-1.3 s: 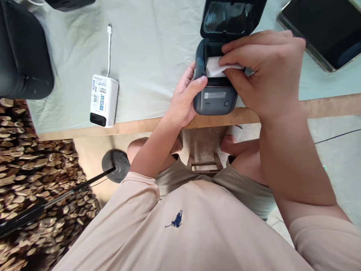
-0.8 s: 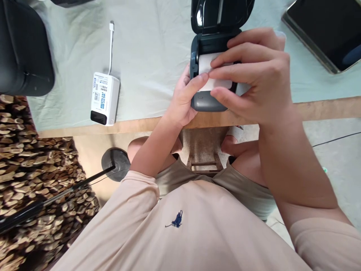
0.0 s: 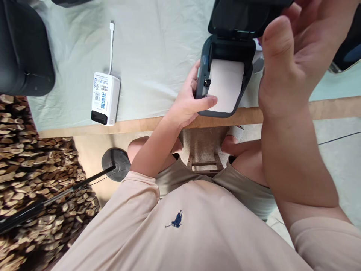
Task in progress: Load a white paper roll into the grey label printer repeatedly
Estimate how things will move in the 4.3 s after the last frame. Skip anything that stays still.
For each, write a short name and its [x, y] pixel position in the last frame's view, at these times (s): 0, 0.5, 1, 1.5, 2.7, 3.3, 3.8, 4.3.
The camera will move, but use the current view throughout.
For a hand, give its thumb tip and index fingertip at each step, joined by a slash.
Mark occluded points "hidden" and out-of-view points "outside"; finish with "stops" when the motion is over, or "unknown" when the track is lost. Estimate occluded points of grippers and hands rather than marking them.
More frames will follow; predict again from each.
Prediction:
grey label printer: [225, 75] [219, 71] [216, 75] [220, 75] [229, 80] [226, 78] [216, 71] [218, 72]
white paper roll with wide core: [226, 77] [217, 93] [210, 108] [214, 106] [231, 81] [229, 81] [338, 19] [330, 15]
left hand: [217, 99]/[213, 57] [216, 95]/[211, 57] [203, 81]/[215, 69] [206, 76]/[217, 62] [212, 74]/[225, 65] [215, 74]/[224, 65] [197, 61]/[223, 58] [200, 63]/[219, 54]
right hand: [288, 21]/outside [235, 85]/[232, 61] [226, 91]/[236, 33] [233, 86]/[251, 25] outside/[321, 7] [232, 85]/[228, 61] outside [304, 37]/[344, 2]

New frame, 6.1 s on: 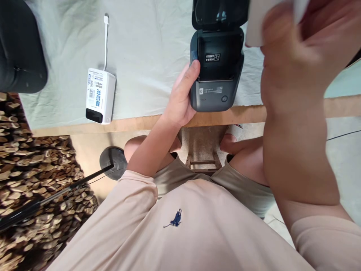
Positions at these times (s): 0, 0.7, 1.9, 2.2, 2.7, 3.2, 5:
white paper roll with narrow core: [271, 19] [221, 64] [224, 78] [220, 77] [218, 97] [217, 100] [220, 65]
left hand: [198, 62]/[217, 57] [202, 64]/[214, 60] [216, 98]/[212, 58] [214, 93]/[212, 60] [209, 86]/[207, 58] [207, 78]/[207, 61] [201, 73]/[209, 55]
right hand: [269, 30]/outside [228, 70]/[221, 63] unknown

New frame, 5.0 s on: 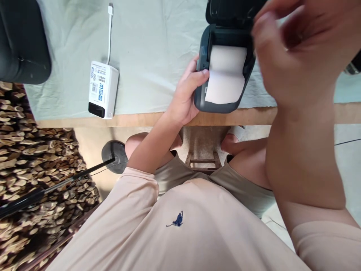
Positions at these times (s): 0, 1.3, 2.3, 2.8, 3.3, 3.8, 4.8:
white paper roll with wide core: outside outside [342, 19] [302, 34] [265, 47] [229, 60] [230, 72]
white paper roll with narrow core: [227, 64] [286, 26] [269, 43] stops
left hand: [207, 71]/[216, 52] [201, 64]/[215, 57] [203, 64]/[213, 56] [205, 65]/[217, 48] [209, 70]/[216, 53] [208, 69]/[217, 55] [217, 92]/[217, 52]

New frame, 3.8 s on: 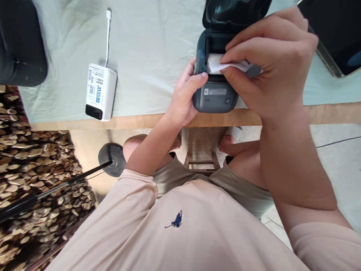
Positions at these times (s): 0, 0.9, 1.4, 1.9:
grey label printer: [219, 74] [225, 72] [215, 64] [217, 75]
white paper roll with wide core: [225, 64] [226, 75] [216, 86] [209, 107]
left hand: [205, 72]/[213, 59] [215, 95]/[214, 56] [209, 85]/[206, 50] [178, 68]/[192, 61]

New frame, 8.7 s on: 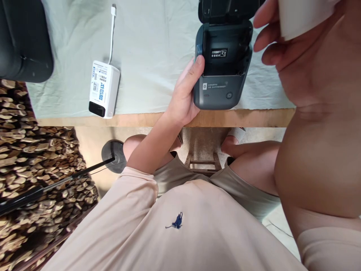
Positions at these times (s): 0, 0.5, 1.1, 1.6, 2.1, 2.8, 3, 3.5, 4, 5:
grey label printer: [222, 66] [221, 67] [220, 70] [222, 71] [223, 72] [219, 70] [215, 68] [222, 66] [227, 70] [222, 68]
white paper roll with narrow core: [305, 17] [271, 18] [239, 25] [250, 45] [237, 51] [218, 60] [213, 61] [223, 69] [227, 74] [218, 101]
left hand: [202, 55]/[226, 51] [203, 60]/[221, 54] [206, 60]/[220, 51] [213, 67]/[223, 55] [214, 69]/[223, 43] [199, 54]/[221, 55] [202, 62]/[215, 63] [216, 82]/[217, 59] [220, 98]/[212, 50] [189, 93]/[204, 79]

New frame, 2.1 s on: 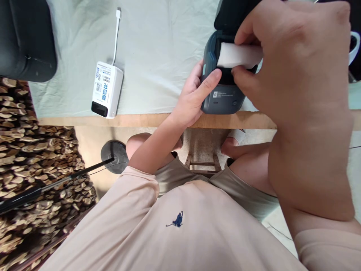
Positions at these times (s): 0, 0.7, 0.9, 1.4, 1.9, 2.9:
grey label printer: [225, 75] [221, 73] [218, 71] [224, 70] [229, 73] [224, 71]
white paper roll with narrow core: [239, 56] [221, 64] [216, 65] [226, 72] [229, 77] [220, 103]
left hand: [217, 72]/[225, 48] [203, 58]/[224, 59] [206, 65]/[218, 67] [219, 85]/[220, 62] [222, 100]/[215, 54] [191, 95]/[206, 81]
right hand: [247, 65]/[248, 40] [239, 61]/[224, 62] [230, 76]/[217, 79] outside/[260, 20] unknown

